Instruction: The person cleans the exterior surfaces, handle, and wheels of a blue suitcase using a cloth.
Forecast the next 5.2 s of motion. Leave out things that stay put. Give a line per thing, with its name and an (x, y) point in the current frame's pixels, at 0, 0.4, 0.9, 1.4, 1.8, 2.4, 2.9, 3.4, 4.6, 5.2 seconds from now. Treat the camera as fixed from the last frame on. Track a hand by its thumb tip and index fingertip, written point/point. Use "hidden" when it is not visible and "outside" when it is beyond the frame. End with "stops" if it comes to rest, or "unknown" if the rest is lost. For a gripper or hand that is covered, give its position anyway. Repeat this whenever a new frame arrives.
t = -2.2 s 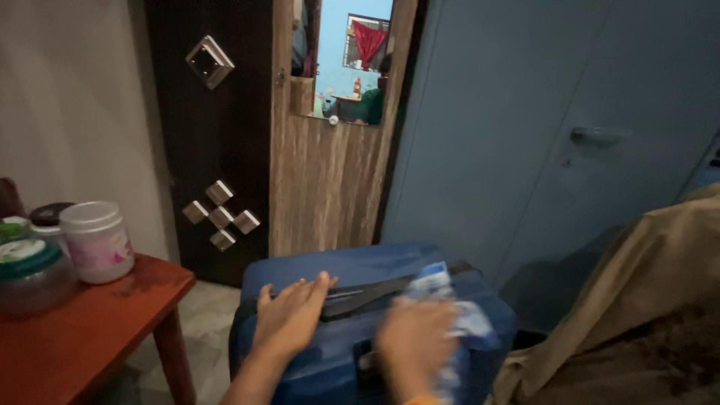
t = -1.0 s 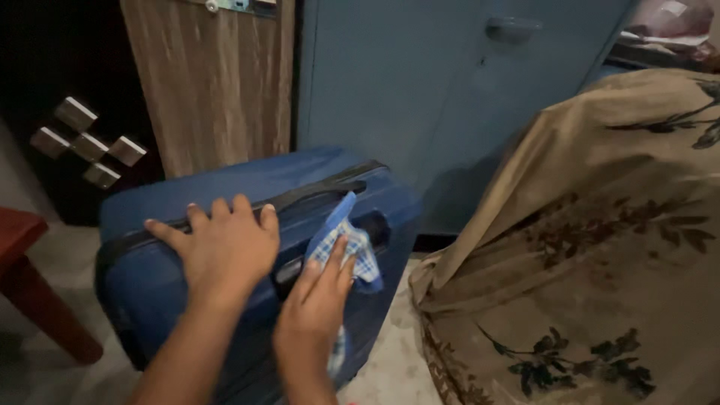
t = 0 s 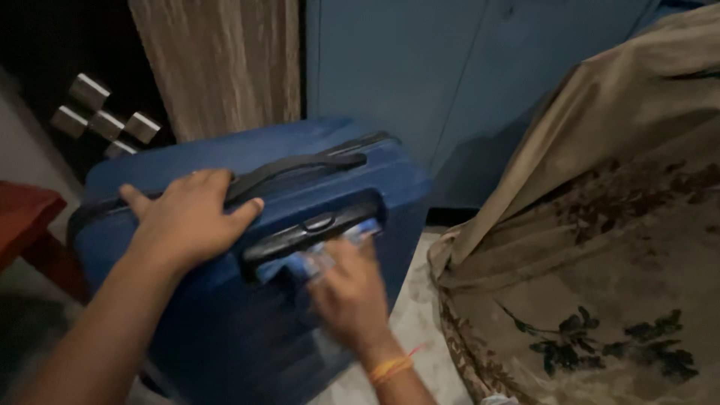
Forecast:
blue hard-shell suitcase: (253, 259) (256, 261) (257, 266) (252, 255) (261, 250) (260, 219) (251, 229) (293, 212) (319, 226) (320, 271)
blue and white checked cloth: (324, 261) (331, 253) (361, 245) (335, 282) (326, 200) (318, 203) (338, 208) (312, 199) (301, 232) (332, 185)
left hand: (255, 206)/(224, 186) (259, 202)/(230, 180) (261, 208)/(240, 176) (279, 215)/(262, 178) (249, 196)/(255, 174) (232, 172)/(220, 157) (208, 197)/(214, 200) (171, 161)/(180, 141) (202, 207)/(199, 215) (261, 193)/(240, 196)
right hand: (308, 280)/(305, 254) (300, 255)/(307, 245) (342, 260)/(346, 238) (363, 246)/(348, 248) (322, 166)/(347, 138) (329, 154)/(329, 143) (286, 162)/(305, 170) (197, 202)/(209, 195) (211, 217)/(237, 184) (268, 175)/(281, 149)

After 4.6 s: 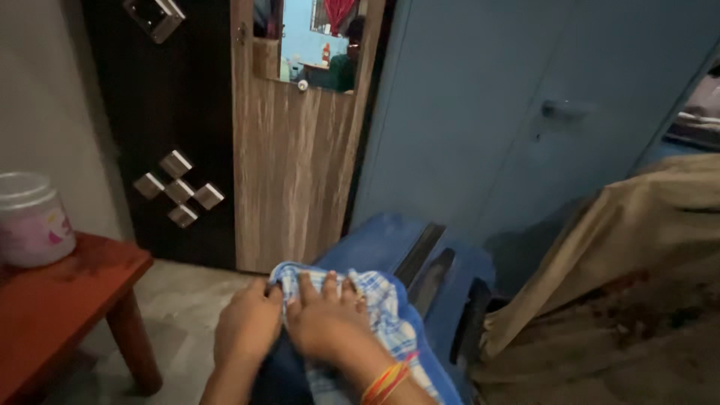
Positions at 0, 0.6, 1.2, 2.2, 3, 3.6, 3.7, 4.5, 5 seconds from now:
blue hard-shell suitcase: (377, 315) (370, 358) (425, 358) (417, 353) (432, 368) (356, 359) (356, 357) (332, 368) (333, 381)
blue and white checked cloth: (366, 321) (385, 274) (465, 348) (584, 400) outside outside outside (540, 363) (490, 354)
left hand: (280, 288)/(270, 293) (326, 278)/(302, 276) (374, 276)/(365, 243) (356, 276)/(347, 253) (522, 359)/(514, 331) (489, 327)/(452, 291) (494, 329)/(457, 289) (435, 303)/(408, 278) (447, 307)/(411, 305)
right hand: (293, 301)/(310, 270) (332, 262)/(341, 237) (380, 326)/(382, 288) (521, 355)/(544, 328) outside/(518, 394) (517, 398)/(488, 380) (515, 389)/(482, 375) (523, 301)/(499, 293) (471, 372)/(515, 337)

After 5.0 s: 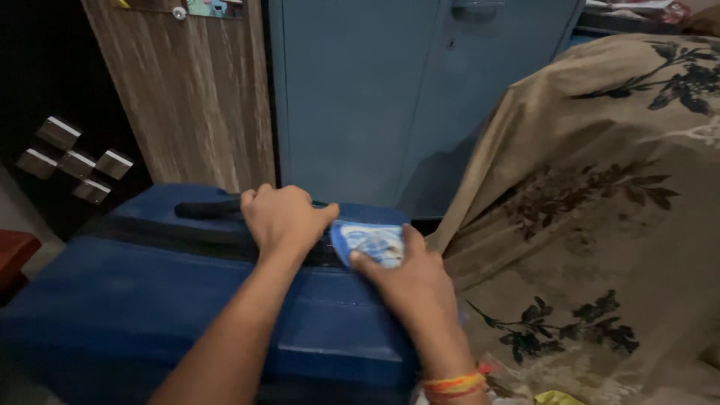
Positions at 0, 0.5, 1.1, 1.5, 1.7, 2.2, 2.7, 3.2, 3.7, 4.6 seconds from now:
blue hard-shell suitcase: (225, 298) (253, 293) (286, 321) (261, 354) (256, 359) (262, 389) (234, 390) (251, 338) (252, 357) (207, 391)
blue and white checked cloth: (374, 244) (465, 254) (261, 248) (174, 295) (192, 310) (183, 376) (305, 330) (276, 333) (355, 302) (331, 327)
left hand: (334, 211)/(302, 217) (314, 192)/(300, 198) (137, 247)/(135, 257) (50, 296)/(55, 299) (22, 294)/(53, 307) (51, 395)/(10, 377) (153, 369)/(145, 342) (203, 333)/(204, 318) (214, 358)/(215, 347) (226, 339)/(187, 309)
right hand: (350, 261)/(401, 226) (461, 269)/(447, 273) (175, 220)/(200, 195) (86, 321)/(99, 262) (111, 325)/(134, 269) outside/(121, 353) (259, 350)/(263, 309) (255, 324)/(248, 312) (247, 319)/(264, 295) (259, 334)/(306, 292)

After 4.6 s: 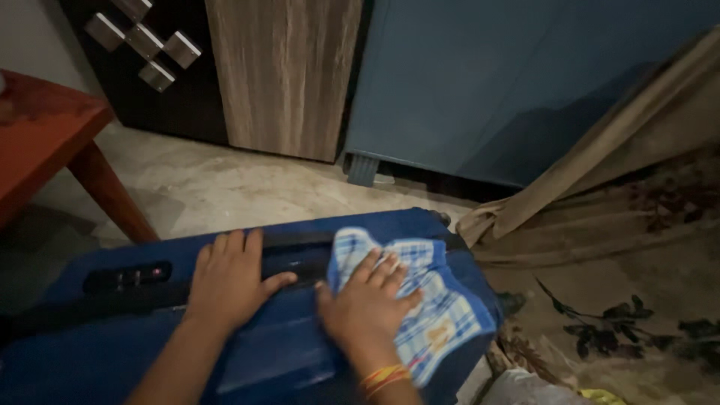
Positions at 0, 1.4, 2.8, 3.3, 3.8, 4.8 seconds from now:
blue hard-shell suitcase: (253, 321) (244, 310) (259, 381) (265, 356) stops
blue and white checked cloth: (411, 298) (250, 240) outside (327, 404) (433, 363) (270, 365)
left hand: (294, 281)/(255, 236) (135, 301)/(133, 341) outside (214, 385)/(216, 341) outside/(207, 370) (219, 305)/(233, 278)
right hand: (330, 284)/(385, 251) (227, 297)/(204, 260) outside outside/(290, 365) (399, 370)/(418, 337) (215, 374)/(243, 323)

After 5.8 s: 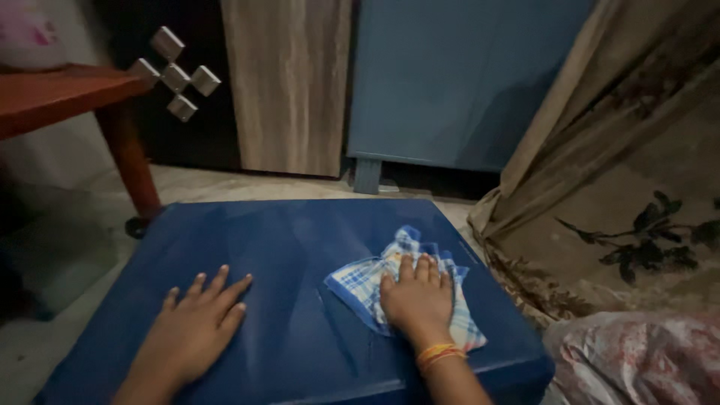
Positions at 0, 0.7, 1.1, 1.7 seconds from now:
blue and white checked cloth: (405, 290) (410, 317) (316, 318) (236, 252)
left hand: (244, 308)/(244, 282) (239, 304)/(243, 293) (199, 297)/(152, 265) (174, 243)/(181, 233)
right hand: (383, 277)/(408, 252) (379, 306)/(408, 273) (265, 328)/(285, 284) (173, 241)/(184, 214)

